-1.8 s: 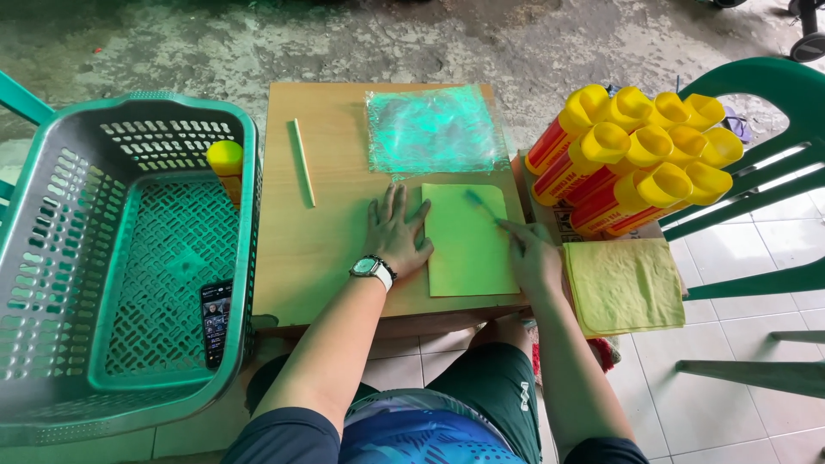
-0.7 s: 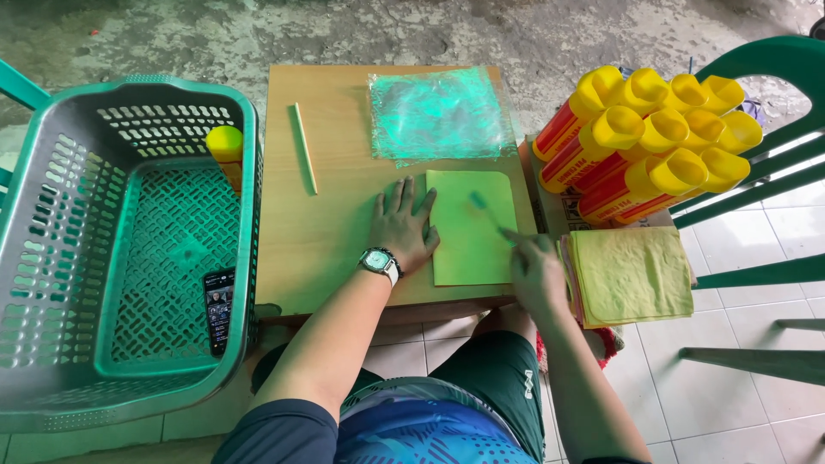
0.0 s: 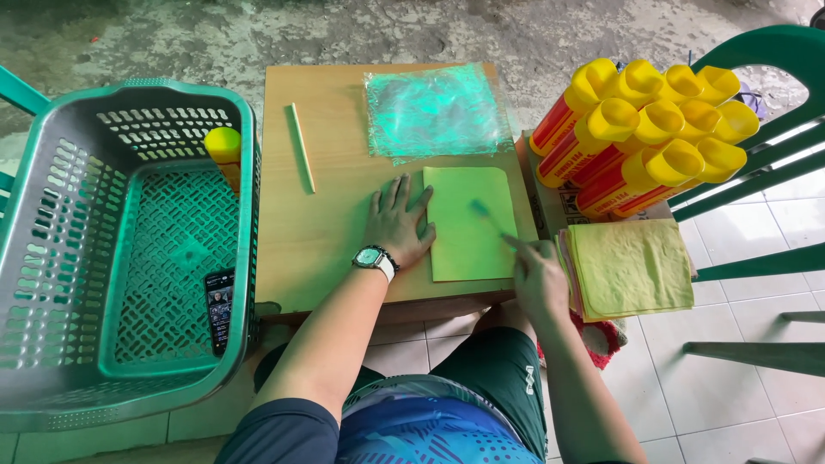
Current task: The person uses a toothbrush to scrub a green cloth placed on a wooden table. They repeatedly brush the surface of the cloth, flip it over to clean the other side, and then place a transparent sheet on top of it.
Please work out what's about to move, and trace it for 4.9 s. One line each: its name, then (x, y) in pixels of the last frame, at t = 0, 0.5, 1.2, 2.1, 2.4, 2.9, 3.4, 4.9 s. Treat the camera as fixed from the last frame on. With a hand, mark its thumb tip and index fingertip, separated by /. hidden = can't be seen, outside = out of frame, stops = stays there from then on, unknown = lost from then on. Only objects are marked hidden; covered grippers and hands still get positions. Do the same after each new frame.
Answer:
teal toothbrush: (503, 236) (528, 242) (484, 270) (536, 268) (483, 286) (485, 291) (524, 294) (469, 260)
left hand: (432, 226)/(430, 191) (431, 225)/(437, 195) (438, 248)/(436, 206) (443, 265)/(436, 205) (447, 274)/(435, 205) (446, 275)/(434, 204) (447, 276)/(434, 205) (426, 223)/(435, 205)
right hand: (520, 260)/(504, 240) (536, 275)/(525, 249) (508, 297)/(492, 275) (542, 299)/(534, 272) (506, 317)/(492, 294) (508, 327)/(496, 304) (542, 330)/(533, 306) (492, 272)/(484, 259)

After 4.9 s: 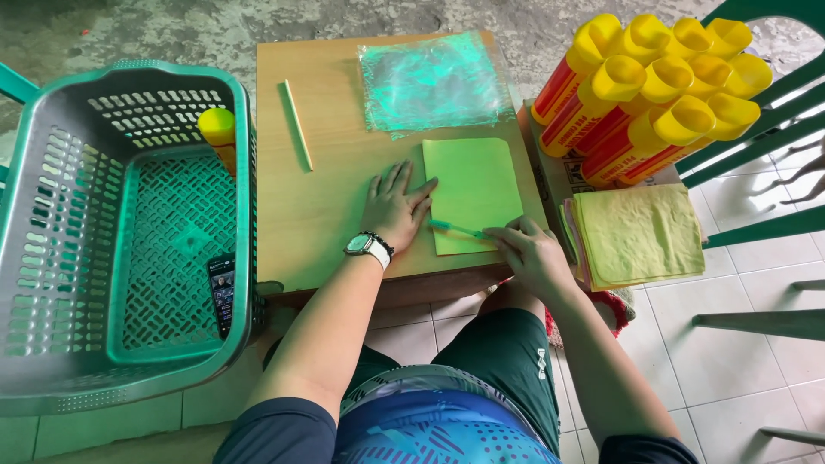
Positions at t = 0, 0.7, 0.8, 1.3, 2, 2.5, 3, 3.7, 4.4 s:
teal toothbrush: (474, 235) (481, 196) (481, 199) (475, 142) (490, 127) (473, 187) (478, 196) (531, 193) (487, 220)
left hand: (429, 199)/(438, 181) (452, 240)/(416, 153) (451, 241)/(417, 150) (449, 241)/(423, 148) (451, 234)/(425, 153) (440, 198)/(432, 166) (439, 199)/(430, 166) (440, 199)/(431, 166) (443, 206)/(431, 165)
right hand: (498, 246)/(489, 233) (499, 206)/(499, 198) (497, 200)/(496, 192) (484, 147)/(484, 140) (503, 141)/(500, 133) (496, 203)/(486, 191) (504, 217)/(485, 198) (542, 231)/(528, 208) (516, 252)/(498, 225)

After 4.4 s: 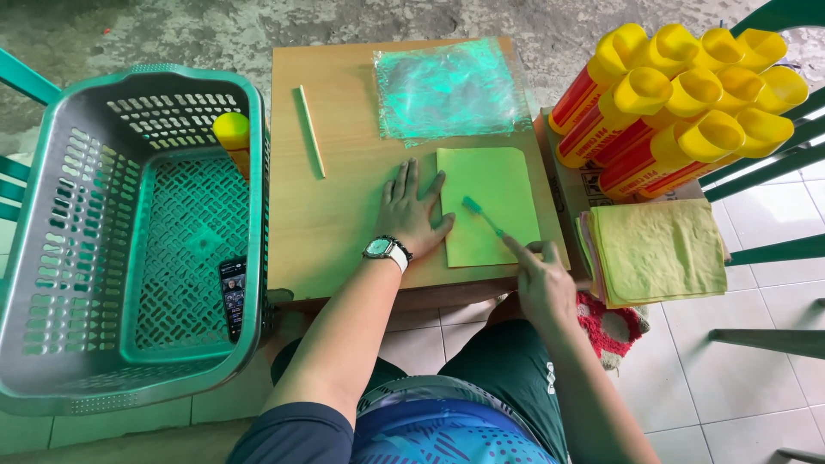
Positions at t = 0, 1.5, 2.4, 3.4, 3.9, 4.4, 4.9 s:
teal toothbrush: (499, 232) (524, 251) (557, 252) (518, 282) (547, 269) (519, 263) (540, 229)
left hand: (454, 217)/(443, 175) (456, 232)/(454, 188) (460, 246)/(451, 188) (465, 261)/(449, 187) (463, 262)/(448, 187) (464, 256)/(447, 186) (462, 245)/(449, 187)
right hand: (528, 266)/(509, 238) (542, 290)/(529, 258) (568, 297)/(559, 266) (546, 323)/(537, 294) (559, 315)/(548, 278) (537, 298)/(527, 271) (540, 263)/(551, 249)

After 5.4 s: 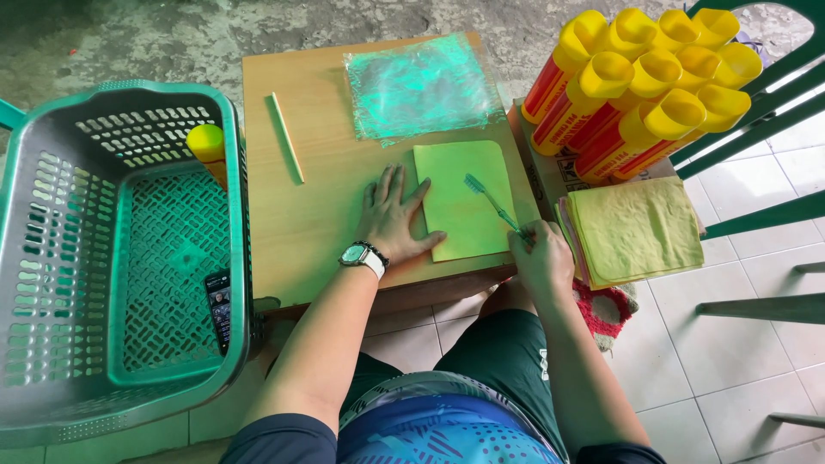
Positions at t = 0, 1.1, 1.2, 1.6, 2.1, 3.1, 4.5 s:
teal toothbrush: (500, 211) (482, 236) (501, 237) (487, 223) (495, 216) (477, 196) (484, 203)
left hand: (446, 238)/(429, 182) (443, 229)/(427, 182) (443, 229)/(427, 181) (441, 213)/(426, 179) (434, 205)/(423, 174) (434, 190)/(421, 163) (425, 192)/(419, 160)
right hand: (508, 240)/(522, 238) (508, 262)/(495, 239) (524, 268)/(510, 242) (510, 257)/(495, 229) (519, 251)/(506, 222) (501, 222)/(485, 201) (512, 229)/(496, 208)

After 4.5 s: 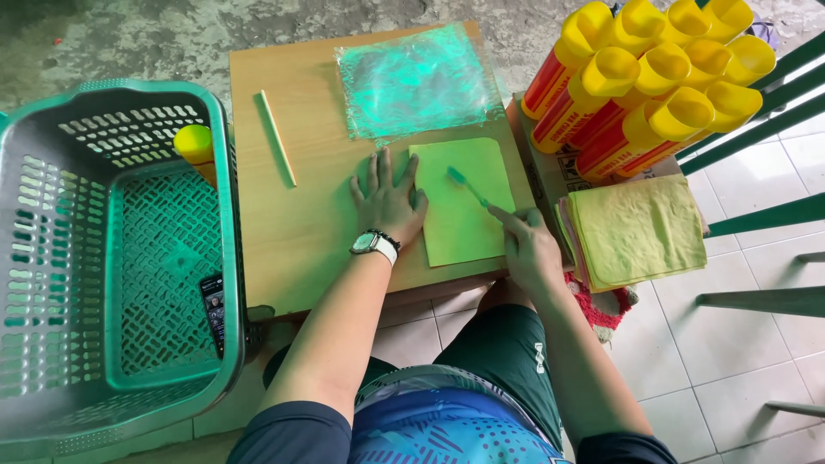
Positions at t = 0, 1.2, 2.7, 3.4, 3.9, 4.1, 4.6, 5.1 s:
teal toothbrush: (483, 202) (505, 231) (548, 259) (478, 226) (478, 279) (477, 242) (496, 202) (494, 129)
left hand: (422, 192)/(416, 159) (438, 214)/(429, 169) (441, 218)/(427, 170) (412, 211)/(424, 184) (416, 210)/(428, 194) (415, 210)/(428, 194) (434, 231)/(420, 173) (432, 233)/(419, 175)
right hand: (512, 229)/(495, 208) (530, 268)/(516, 241) (560, 303)/(551, 274) (506, 238)/(494, 225) (509, 279)/(504, 272) (509, 258)/(497, 246) (519, 217)/(512, 205) (517, 151)/(513, 142)

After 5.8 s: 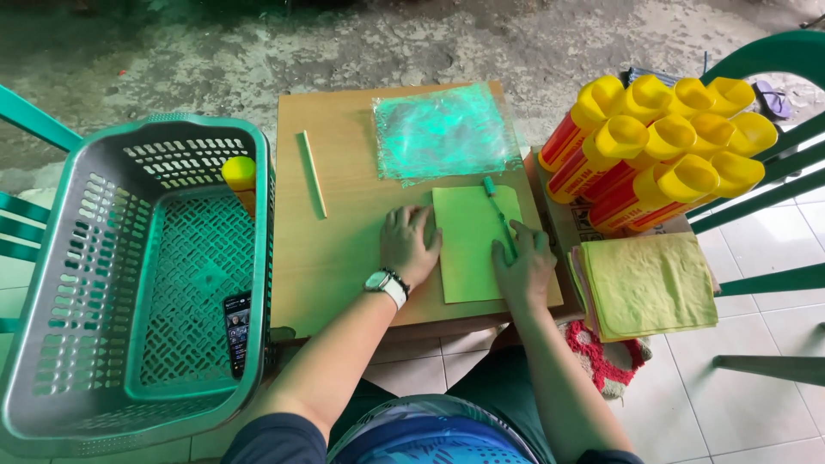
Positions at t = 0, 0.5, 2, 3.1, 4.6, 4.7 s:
teal toothbrush: (500, 217) (503, 214) (501, 226) (501, 217) (530, 220) (530, 219)
transparent plastic sheet: hidden (436, 131) (384, 232) (380, 253) stops
left hand: (439, 230)/(430, 209) (412, 170)/(407, 152) (401, 281)/(375, 244) (437, 256)/(433, 250) (448, 251)/(456, 227) (450, 252)/(456, 226)
right hand: (497, 245)/(513, 224) (486, 244)/(509, 217) (409, 286)/(419, 256) (507, 243)/(513, 238) (519, 247)/(523, 243) (518, 246)/(520, 242)

